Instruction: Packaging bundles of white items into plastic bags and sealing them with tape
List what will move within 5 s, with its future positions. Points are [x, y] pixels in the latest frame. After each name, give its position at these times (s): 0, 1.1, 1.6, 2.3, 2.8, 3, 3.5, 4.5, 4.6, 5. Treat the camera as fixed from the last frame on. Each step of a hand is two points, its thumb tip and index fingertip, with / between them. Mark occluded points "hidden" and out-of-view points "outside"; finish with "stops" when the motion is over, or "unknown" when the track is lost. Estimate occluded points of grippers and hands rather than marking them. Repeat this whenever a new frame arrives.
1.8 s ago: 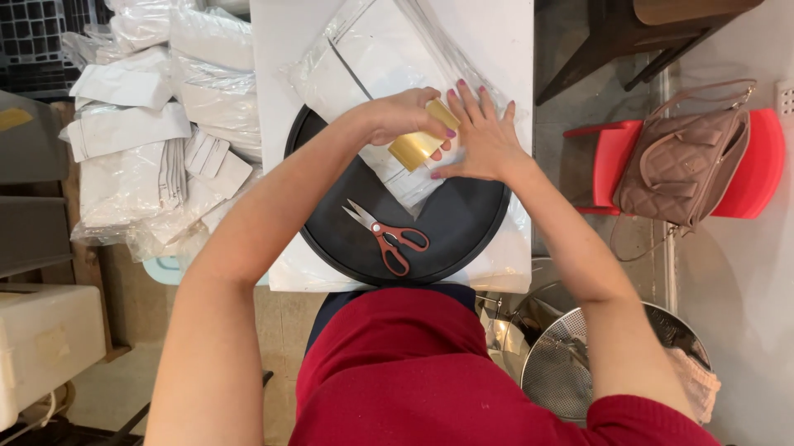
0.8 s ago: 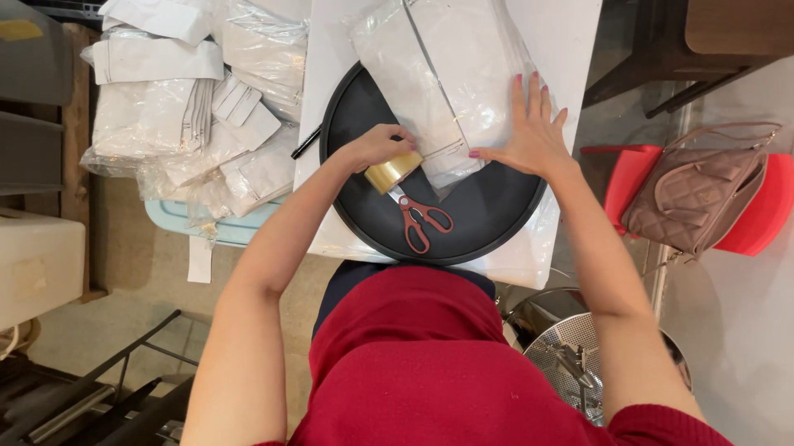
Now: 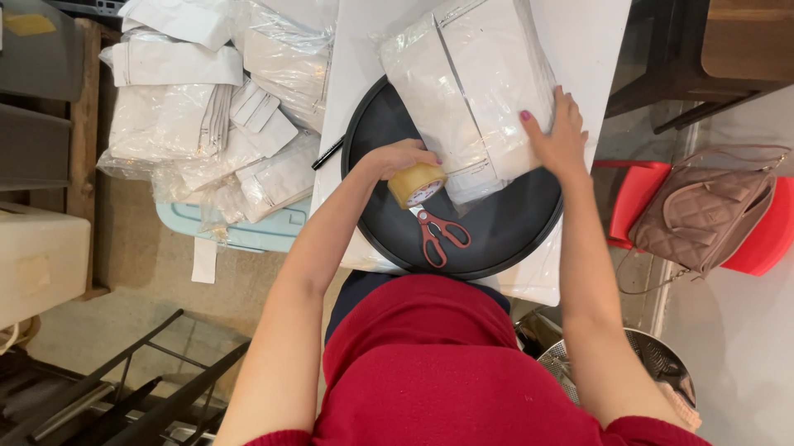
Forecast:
roll of yellowish packing tape: [417, 183] [477, 156] [560, 146] [527, 144] [490, 164] [510, 166] [548, 156] [494, 103] [492, 103] [493, 97]
plastic-wrapped bundle of white paper bags: [469, 93] [506, 86] [542, 75] [559, 86] [574, 92] [589, 94] [612, 80] [571, 111] [572, 105] [578, 104]
left hand: [445, 164]/[437, 159] [527, 144]/[519, 147] [619, 131]/[597, 139] [593, 131]/[566, 144] [539, 150]/[531, 147] [553, 149]/[557, 146] [608, 147]/[598, 144] [503, 148]/[505, 135] [502, 141]/[505, 133] [505, 140]/[511, 125]
right hand: [519, 112]/[559, 87] [479, 212]/[522, 158] [507, 170]/[561, 165] [540, 178]/[585, 173] [572, 174]/[621, 171] [598, 170]/[655, 160] [558, 175]/[578, 169] [513, 170]/[531, 188] [511, 172]/[538, 182] [512, 148]/[562, 106]

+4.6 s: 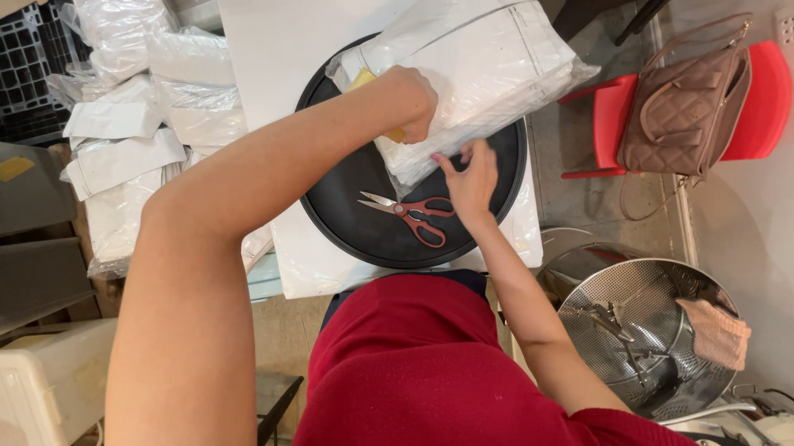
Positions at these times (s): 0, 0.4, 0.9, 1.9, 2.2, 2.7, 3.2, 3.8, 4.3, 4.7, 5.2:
roll of yellowish packing tape: [378, 102] [378, 95] [363, 71] [374, 65] [379, 68] [377, 57] outside outside stops
plastic-wrapped bundle of white paper bags: [462, 72] [461, 71] [457, 65] [454, 71] [450, 68] [461, 56] stops
red-handled scissors: [407, 213] [407, 213] [407, 213] [407, 213] [407, 213] [407, 213] [407, 213] [321, 132] [322, 128] [284, 86] [282, 38]
left hand: [401, 135]/[407, 124] [405, 132]/[411, 113] [402, 126]/[415, 110] [406, 108]/[413, 98] [422, 156]/[395, 116] [442, 155]/[406, 106] [434, 138]/[392, 93] [356, 169]/[335, 151] [347, 168]/[326, 151] [327, 137]/[293, 109] [296, 102]/[295, 60]
right hand: [433, 156]/[463, 157] [416, 136]/[450, 78] [417, 148]/[452, 99] [392, 66]/[374, 59] [380, 53]/[357, 48] [374, 40]/[348, 33] outside outside outside outside outside

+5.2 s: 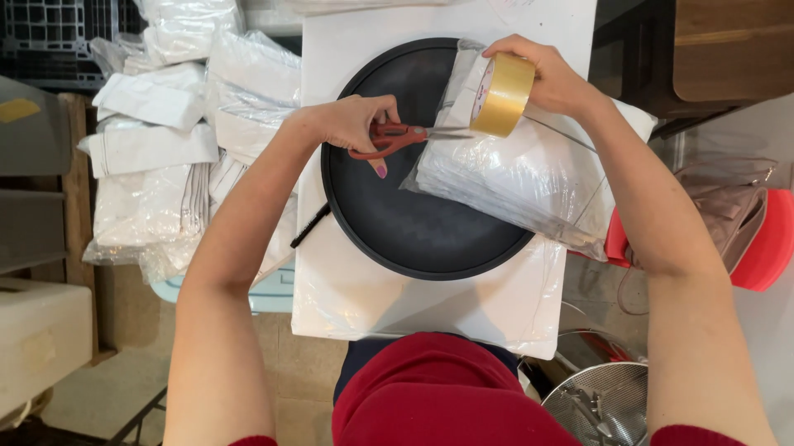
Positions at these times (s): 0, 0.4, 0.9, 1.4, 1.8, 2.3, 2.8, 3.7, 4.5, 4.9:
roll of yellowish packing tape: [502, 95] [501, 97] [497, 97] [498, 96] [498, 95] [496, 95] [494, 96] [485, 147] [403, 264] [394, 290]
plastic-wrapped bundle of white paper bags: [527, 151] [527, 151] [527, 151] [527, 151] [527, 151] [527, 151] [527, 151] [527, 151] [527, 151] [465, 263]
red-handled scissors: [407, 136] [411, 119] [424, 121] [425, 122] [425, 121] [428, 124] [426, 133] [367, 325] stops
round black tray: [438, 159] [438, 159] [438, 159] [438, 159] [438, 159] [438, 159] [438, 159] [450, 204] [408, 300] [408, 300]
left hand: [384, 178]/[389, 133] [387, 158]/[399, 118] [407, 154]/[419, 121] [427, 138]/[417, 125] [407, 160]/[425, 123] [425, 153]/[425, 129] [412, 160]/[429, 127] [355, 246]/[344, 229] [326, 349]/[308, 339] [367, 276]/[399, 273]
right hand: [499, 86]/[484, 56] [501, 86]/[483, 60] [499, 83]/[478, 61] [501, 83]/[479, 60] [502, 80]/[481, 59] [502, 81]/[477, 62] [513, 81]/[485, 54] [466, 150]/[461, 127] [397, 249]/[390, 235] [457, 337]/[456, 345]

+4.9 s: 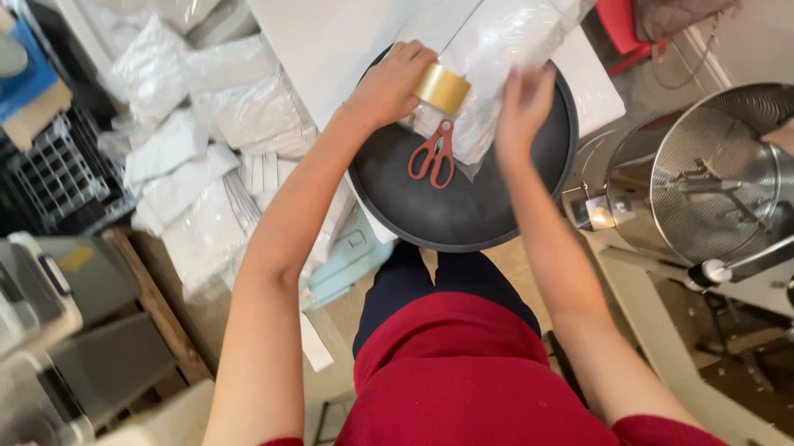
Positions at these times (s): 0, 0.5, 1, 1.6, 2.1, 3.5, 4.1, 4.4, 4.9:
roll of yellowish packing tape: [439, 88] [424, 76] [421, 75] [417, 70] [411, 67] [292, 71] [310, 49] stops
plastic-wrapped bundle of white paper bags: [490, 62] [451, 86] [451, 86] [451, 86] [451, 86] [451, 86] [451, 86] [451, 86] [459, 58]
red-handled scissors: [438, 145] [432, 135] [437, 143] [425, 142] [422, 133] [411, 183] stops
left hand: [409, 95]/[433, 62] [397, 88]/[417, 54] [401, 84]/[414, 50] [396, 81]/[414, 42] [387, 80]/[405, 44] [285, 97]/[274, 60] [338, 81]/[316, 54] [341, 72]/[309, 52] [392, 32]/[376, 18]
right hand: [518, 70]/[522, 82] [424, 161]/[415, 150] [450, 155]/[409, 157] [429, 154]/[400, 159] [422, 143]/[398, 153] [395, 203]/[404, 196] [425, 196]/[459, 171] [391, 100]/[438, 67] [487, 92]/[524, 102]

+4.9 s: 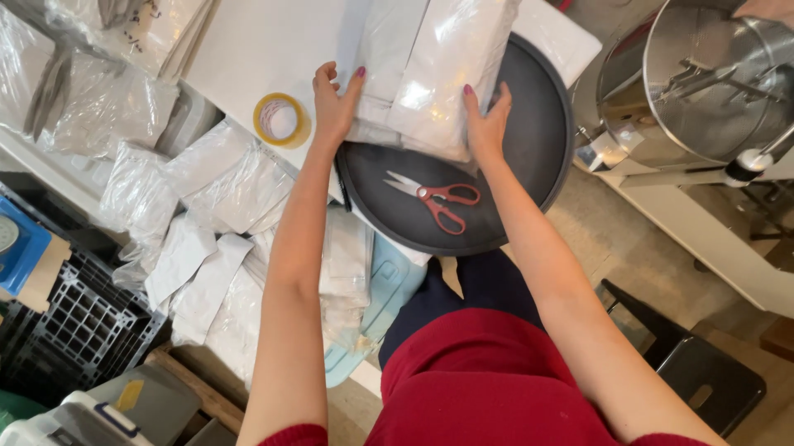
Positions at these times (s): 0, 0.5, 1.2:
plastic-wrapped bundle of white paper bags: [428, 68] [439, 46] [459, 118]
left hand: [358, 71]/[334, 64] [418, 29]/[392, 31] [401, 144]/[372, 115]
right hand: [470, 89]/[506, 83] [477, 58]/[483, 59] [512, 127]/[512, 85]

